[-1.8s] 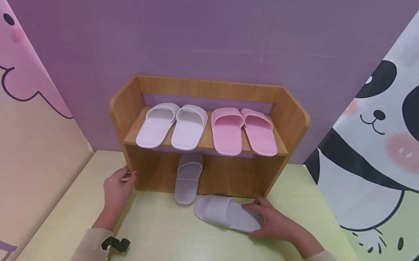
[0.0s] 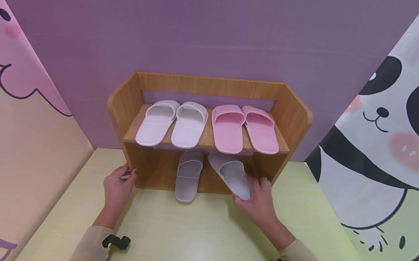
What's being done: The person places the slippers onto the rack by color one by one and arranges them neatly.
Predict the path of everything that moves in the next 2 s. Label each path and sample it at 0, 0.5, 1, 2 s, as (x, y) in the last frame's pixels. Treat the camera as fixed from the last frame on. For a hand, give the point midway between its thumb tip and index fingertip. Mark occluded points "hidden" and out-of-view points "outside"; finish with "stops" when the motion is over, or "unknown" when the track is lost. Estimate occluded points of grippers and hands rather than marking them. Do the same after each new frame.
gray slipper: (231, 175) (228, 173) (224, 171) (217, 174)
right hand: (247, 185) (243, 181) (237, 179) (227, 187)

